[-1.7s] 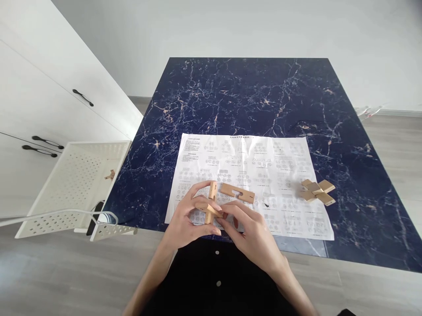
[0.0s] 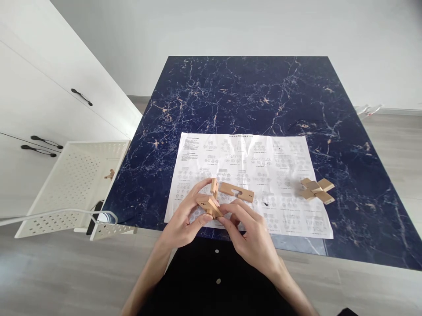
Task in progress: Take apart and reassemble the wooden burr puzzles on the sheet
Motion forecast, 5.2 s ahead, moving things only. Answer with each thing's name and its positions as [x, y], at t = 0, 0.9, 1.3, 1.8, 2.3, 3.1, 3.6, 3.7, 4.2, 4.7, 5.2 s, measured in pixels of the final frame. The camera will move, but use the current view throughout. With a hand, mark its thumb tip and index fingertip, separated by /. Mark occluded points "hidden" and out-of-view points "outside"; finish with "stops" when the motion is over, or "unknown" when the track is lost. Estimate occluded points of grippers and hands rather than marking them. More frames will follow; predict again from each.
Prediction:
slotted wooden plank marked 1: [236, 192] [236, 192] [236, 192] [236, 192] [236, 192] [236, 192] [236, 192] [236, 192] [245, 197] hidden hidden
slotted wooden plank marked 2: [210, 208] [210, 212] [211, 215] [218, 222] [228, 227] [258, 191] [245, 187] [244, 187] [250, 190] [229, 180] [196, 144]
slotted wooden plank marked 3: [214, 193] [217, 194] [218, 194] [210, 197] [214, 212] [228, 215] [236, 209] [236, 208] [242, 213] hidden hidden
left hand: [212, 217]/[219, 205] [212, 223]/[221, 211] [213, 226]/[224, 211] [214, 210]/[217, 212] [221, 213]/[220, 216] [222, 210]/[223, 203] [229, 208]/[228, 205] [230, 204]/[230, 201] [246, 207]/[247, 191] [227, 187]/[232, 179] [193, 148]/[199, 140]
right hand: [223, 217]/[216, 213] [214, 220]/[217, 225] [216, 226]/[223, 237] [219, 230]/[225, 231] [226, 229]/[212, 212] [257, 191]/[253, 191] [251, 189]/[243, 182] [250, 190]/[242, 180] [260, 189]/[250, 177] [257, 188]/[255, 177] [251, 190]/[250, 179]

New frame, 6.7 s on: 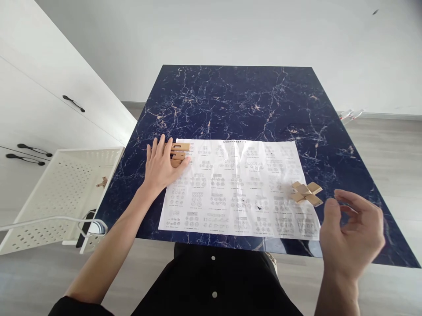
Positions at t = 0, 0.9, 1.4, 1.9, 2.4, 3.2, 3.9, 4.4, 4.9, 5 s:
slotted wooden plank marked 1: [178, 154] [162, 157] [171, 156] stops
slotted wooden plank marked 2: [179, 147] [168, 148] [175, 149] stops
slotted wooden plank marked 3: [176, 162] [159, 164] [166, 163] stops
pale notched wooden key bar: [307, 193] [272, 188] [213, 180] [208, 183] [208, 184] [208, 185] [212, 181] [217, 166] [217, 172] [217, 172]
pale notched wooden bar: [313, 189] [266, 185] [207, 180] [202, 184] [202, 184] [201, 183] [202, 182] [199, 177] [204, 182] [210, 180]
pale notched wooden bar: [313, 199] [274, 192] [212, 188] [206, 189] [206, 190] [206, 190] [204, 186] [199, 173] [204, 181] [203, 182]
left hand: [189, 159]/[173, 139] [197, 166]/[197, 150] [213, 210]/[214, 165] [212, 196]/[213, 171] [213, 198]/[214, 173] [212, 203]/[217, 172] [210, 201]/[215, 169] [209, 188]/[206, 162] [212, 197]/[214, 170] [213, 194]/[215, 170]
right hand: [330, 201]/[337, 188] [270, 194]/[272, 184] [216, 187]/[221, 185] [213, 185]/[213, 180] [214, 185]/[211, 182] [212, 198]/[213, 174] [217, 188]/[215, 181] [225, 172]/[225, 171] [213, 186]/[212, 185] [215, 182]/[215, 185]

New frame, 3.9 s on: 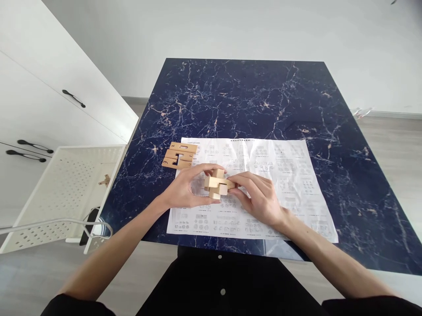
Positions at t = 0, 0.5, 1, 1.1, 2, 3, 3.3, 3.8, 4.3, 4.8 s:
pale notched wooden key bar: [223, 183] [226, 167] [177, 178] stops
pale notched wooden bar: [213, 184] [208, 179] [215, 184] [221, 182] [223, 174] [205, 183] [186, 180] [179, 182] [173, 185] [173, 185]
pale notched wooden bar: [216, 190] [209, 174] [216, 184] [216, 185] [211, 189] [200, 192] [181, 191] [163, 195] stops
left hand: [220, 203]/[225, 170] [218, 190]/[215, 162] [221, 199]/[224, 171] [222, 196]/[226, 171] [223, 204]/[211, 180] [209, 194]/[210, 183] [188, 188]/[191, 178] [211, 185]/[215, 178] [230, 173]/[229, 167] [230, 178]/[232, 169]
right hand: [228, 190]/[226, 183] [235, 173]/[234, 171] [222, 188]/[222, 186] [225, 183]/[225, 186] [232, 171]/[231, 170] [228, 174]/[226, 176] [228, 176]/[224, 178] [227, 175]/[224, 180] [232, 176]/[226, 177] [231, 176]/[229, 182]

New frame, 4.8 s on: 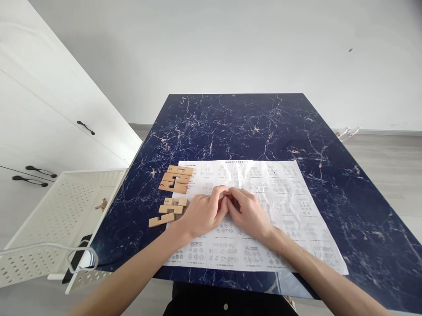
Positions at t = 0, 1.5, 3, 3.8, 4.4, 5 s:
slotted wooden plank marked 3: [173, 187] [173, 187] [173, 187] [173, 187] [172, 187] [181, 185]
left hand: [227, 201]/[229, 192] [226, 199]/[229, 193] [226, 200]/[231, 194] [224, 204]/[229, 197] [178, 193]/[180, 172] [184, 190]/[177, 177]

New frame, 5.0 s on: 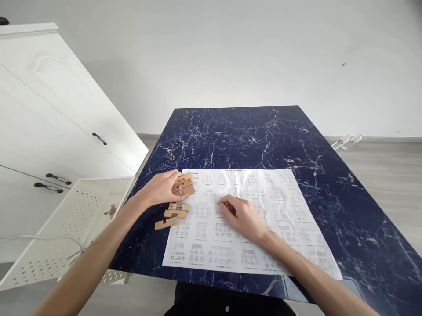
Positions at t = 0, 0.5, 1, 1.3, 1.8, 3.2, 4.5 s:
slotted wooden plank marked 1: [185, 185] [188, 184] [226, 189] [234, 203] [241, 194] stops
slotted wooden plank marked 2: [184, 178] [186, 180] [221, 184] [228, 188] [228, 192] [221, 192] [227, 188]
slotted wooden plank marked 3: [185, 191] [201, 193] [221, 195] [234, 197] [239, 192] [237, 185] [244, 186]
left hand: [188, 196]/[182, 184] [190, 186]/[182, 186] [232, 192]/[222, 189] [242, 196]/[235, 189] [234, 193]/[235, 182] [222, 184]/[229, 174] [228, 198]/[232, 171]
right hand: [223, 205]/[220, 209] [222, 204]/[220, 210] [230, 191]/[233, 191] [234, 186]/[236, 191] [242, 178]/[245, 189] [247, 174]/[245, 182] [241, 182]/[239, 186]

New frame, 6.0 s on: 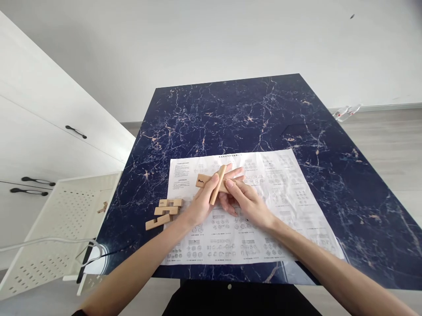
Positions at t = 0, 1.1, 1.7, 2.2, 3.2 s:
slotted wooden plank marked 1: hidden hidden [227, 194] [219, 171] [228, 175]
slotted wooden plank marked 2: [218, 184] [221, 188] [242, 169] [247, 164] [224, 187]
slotted wooden plank marked 3: [211, 183] [211, 185] [234, 161] [240, 155] [220, 167]
left hand: [218, 173]/[235, 163] [228, 182]/[244, 173] [236, 196]/[232, 186] [215, 172]/[220, 180] [221, 178]/[228, 174]
right hand: [225, 180]/[225, 202] [223, 183]/[226, 207] [248, 163]/[238, 178] [251, 158]/[245, 172] [234, 177]/[240, 191]

